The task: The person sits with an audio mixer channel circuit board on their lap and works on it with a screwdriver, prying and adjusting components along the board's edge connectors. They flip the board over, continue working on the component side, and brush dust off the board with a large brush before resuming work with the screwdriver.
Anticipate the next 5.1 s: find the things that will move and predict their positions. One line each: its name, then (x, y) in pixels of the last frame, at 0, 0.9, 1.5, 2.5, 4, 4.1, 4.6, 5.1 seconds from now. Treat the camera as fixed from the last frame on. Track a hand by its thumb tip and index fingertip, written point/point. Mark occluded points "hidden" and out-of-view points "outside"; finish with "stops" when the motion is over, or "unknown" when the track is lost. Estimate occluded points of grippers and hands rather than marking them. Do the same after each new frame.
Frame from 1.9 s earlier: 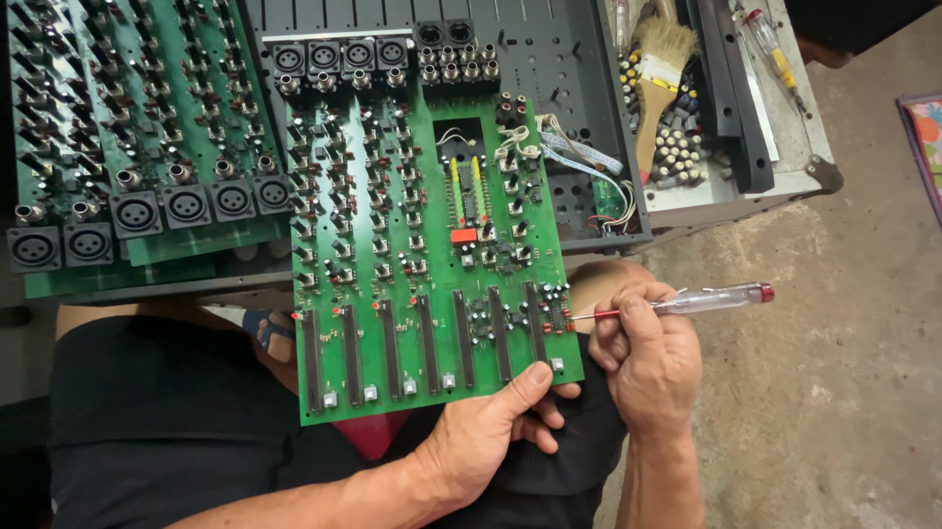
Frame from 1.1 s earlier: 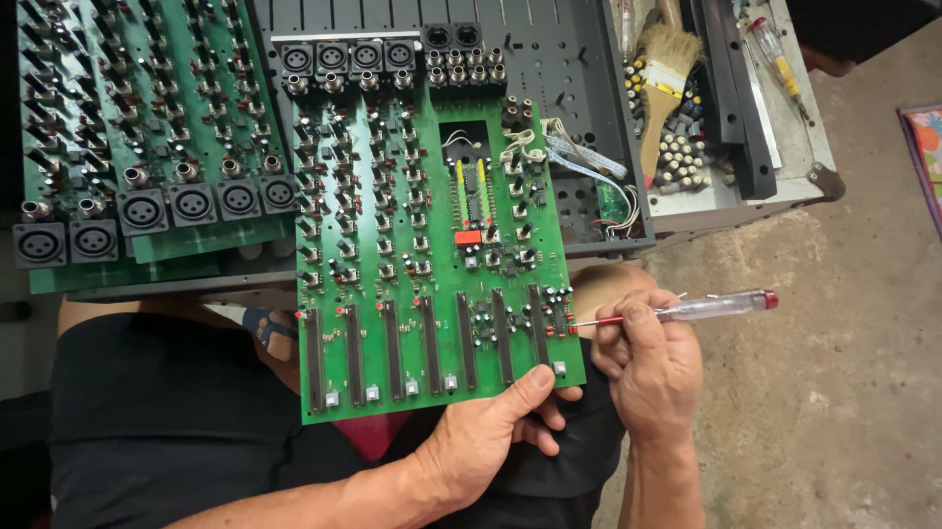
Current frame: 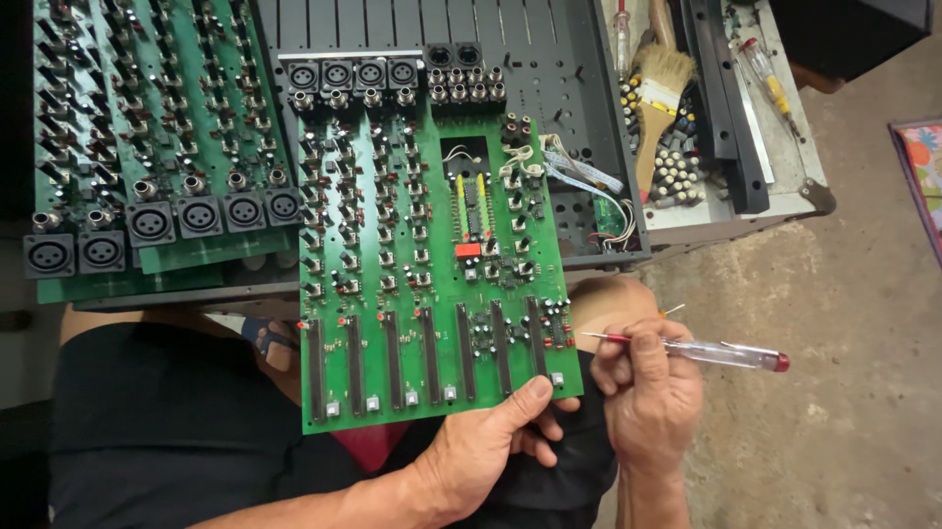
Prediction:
clear tester screwdriver with red cap: (687, 348) (683, 334) (673, 318) (680, 320) (676, 328) (677, 326) (686, 337) (684, 339)
left hand: (539, 381)/(561, 386) (540, 379)/(563, 387) (541, 379)/(564, 386) (539, 379)/(562, 387) (543, 389)/(563, 397) (544, 392)/(564, 400) (550, 410)/(572, 418) (546, 411)/(569, 421)
right hand: (645, 337)/(634, 334) (649, 323)/(637, 326) (642, 309)/(627, 318) (647, 309)/(633, 318) (641, 318)/(631, 320) (641, 319)/(632, 321) (649, 331)/(639, 333) (637, 334)/(629, 336)

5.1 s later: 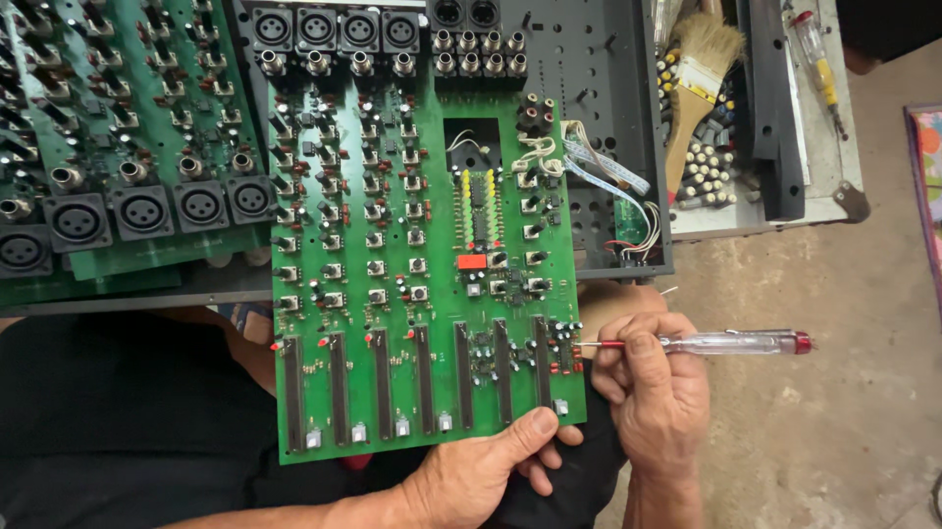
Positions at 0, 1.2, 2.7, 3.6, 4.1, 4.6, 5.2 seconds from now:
clear tester screwdriver with red cap: (695, 344) (684, 336) (680, 337) (702, 339) (686, 333) (685, 337) (682, 322)
left hand: (542, 411)/(565, 418) (538, 401)/(557, 401) (538, 397)/(558, 398) (540, 400)/(560, 395) (538, 399)/(557, 397) (538, 397)/(557, 402) (539, 398)/(561, 407)
right hand: (645, 335)/(636, 335) (645, 328)/(633, 326) (631, 327)/(622, 324) (667, 325)/(648, 330) (645, 325)/(634, 325) (639, 327)/(630, 326) (647, 314)/(631, 318)

